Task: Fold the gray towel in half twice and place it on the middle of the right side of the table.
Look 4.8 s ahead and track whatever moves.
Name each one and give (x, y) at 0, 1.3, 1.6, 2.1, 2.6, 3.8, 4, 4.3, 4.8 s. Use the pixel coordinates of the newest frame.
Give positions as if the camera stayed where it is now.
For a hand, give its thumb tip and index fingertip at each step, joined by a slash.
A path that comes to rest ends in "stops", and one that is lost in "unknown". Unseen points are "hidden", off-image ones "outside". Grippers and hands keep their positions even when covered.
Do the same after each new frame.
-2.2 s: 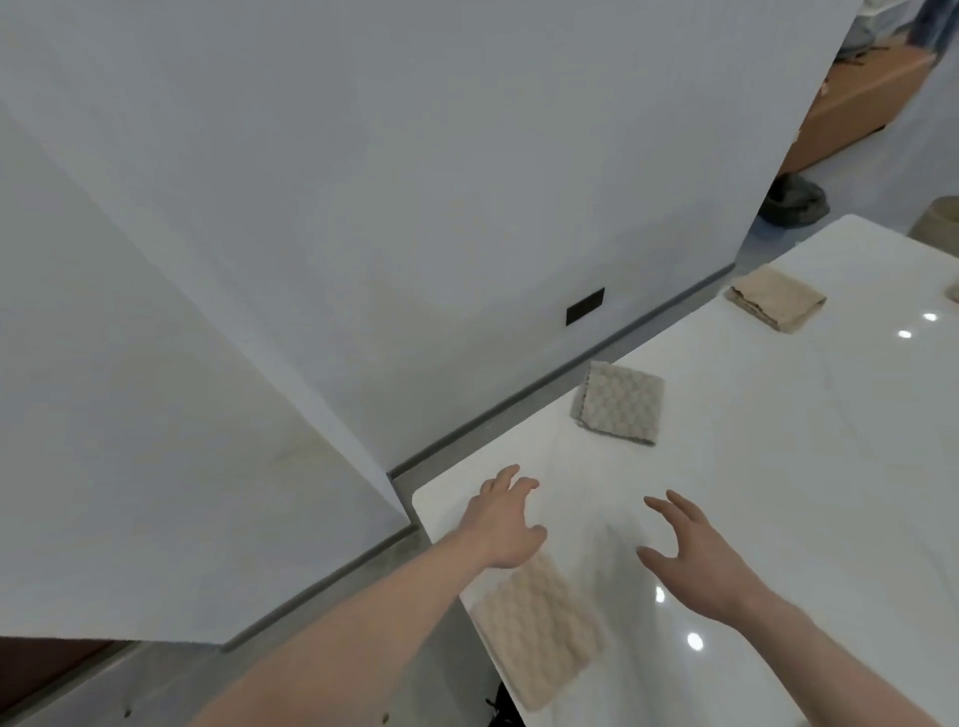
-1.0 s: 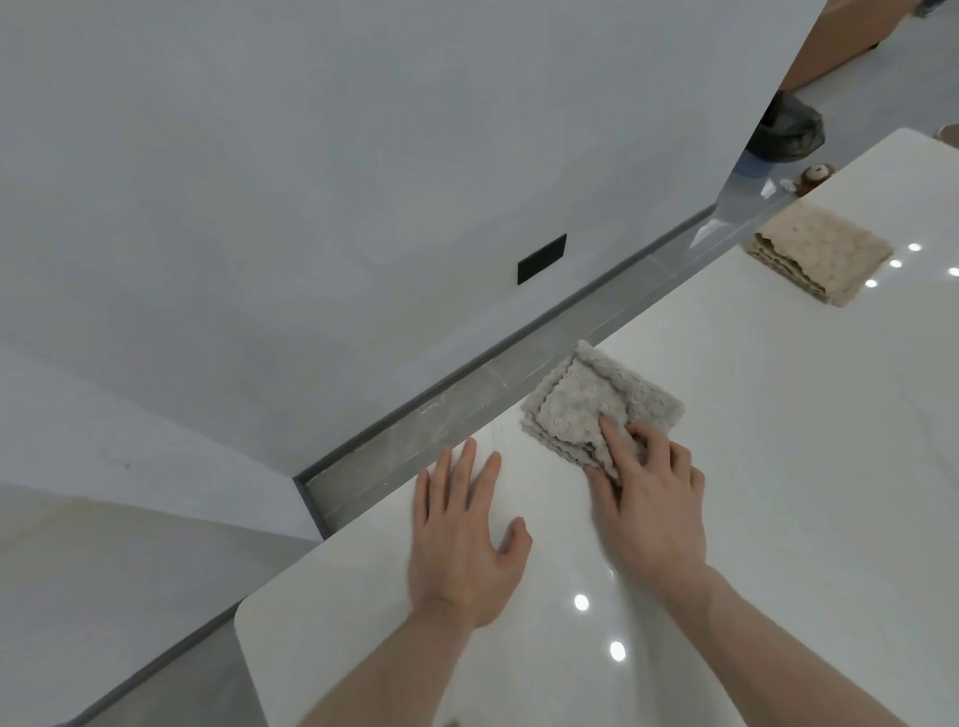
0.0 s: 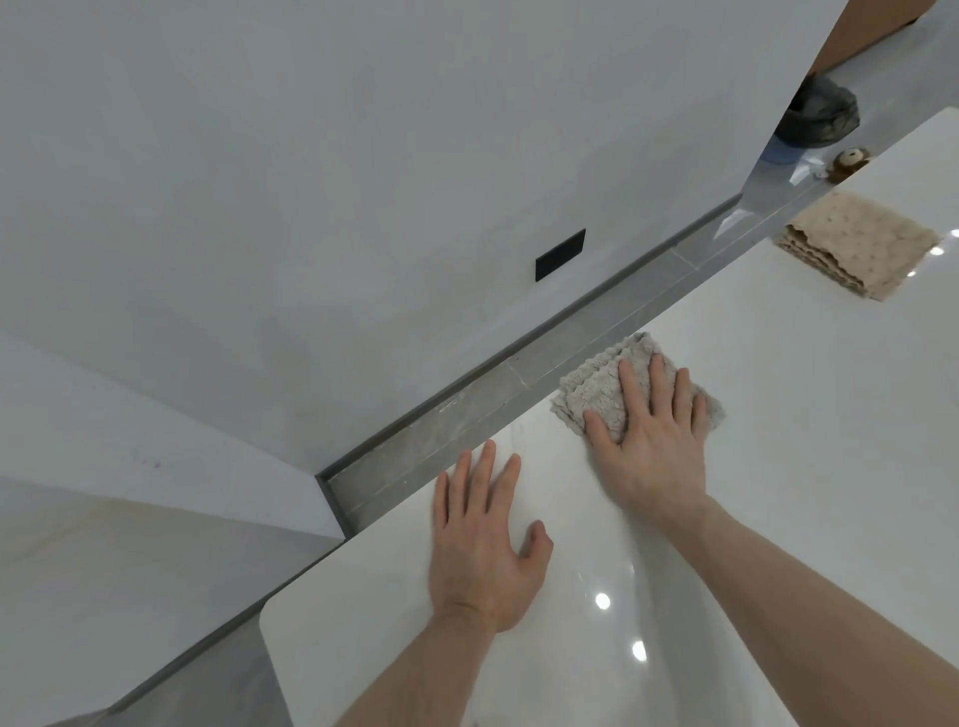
left hand: (534, 521)/(513, 458) (534, 522)/(511, 457) (533, 522)/(511, 458) (533, 527)/(508, 464) (496, 628)/(488, 558) outside outside outside outside
right hand: (596, 409)/(632, 362) (631, 511)/(650, 455) (631, 514)/(644, 457) (633, 544)/(657, 485) outside/(633, 712) outside outside outside outside

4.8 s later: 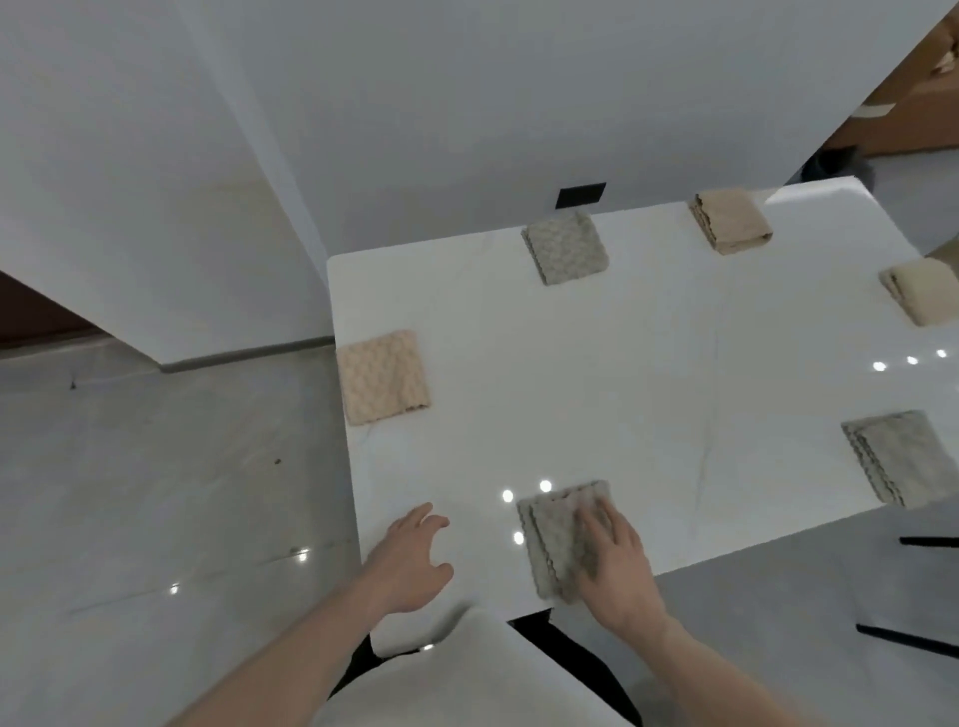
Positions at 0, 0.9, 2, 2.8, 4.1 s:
left hand: (449, 562)/(446, 515) (601, 629)/(596, 566) (665, 582)/(611, 524) (745, 515)/(720, 469) (871, 420)/(837, 392)
right hand: (581, 570)/(585, 509) (643, 593)/(644, 532) (890, 510)/(886, 462) (881, 503)/(868, 485) (911, 337)/(919, 322)

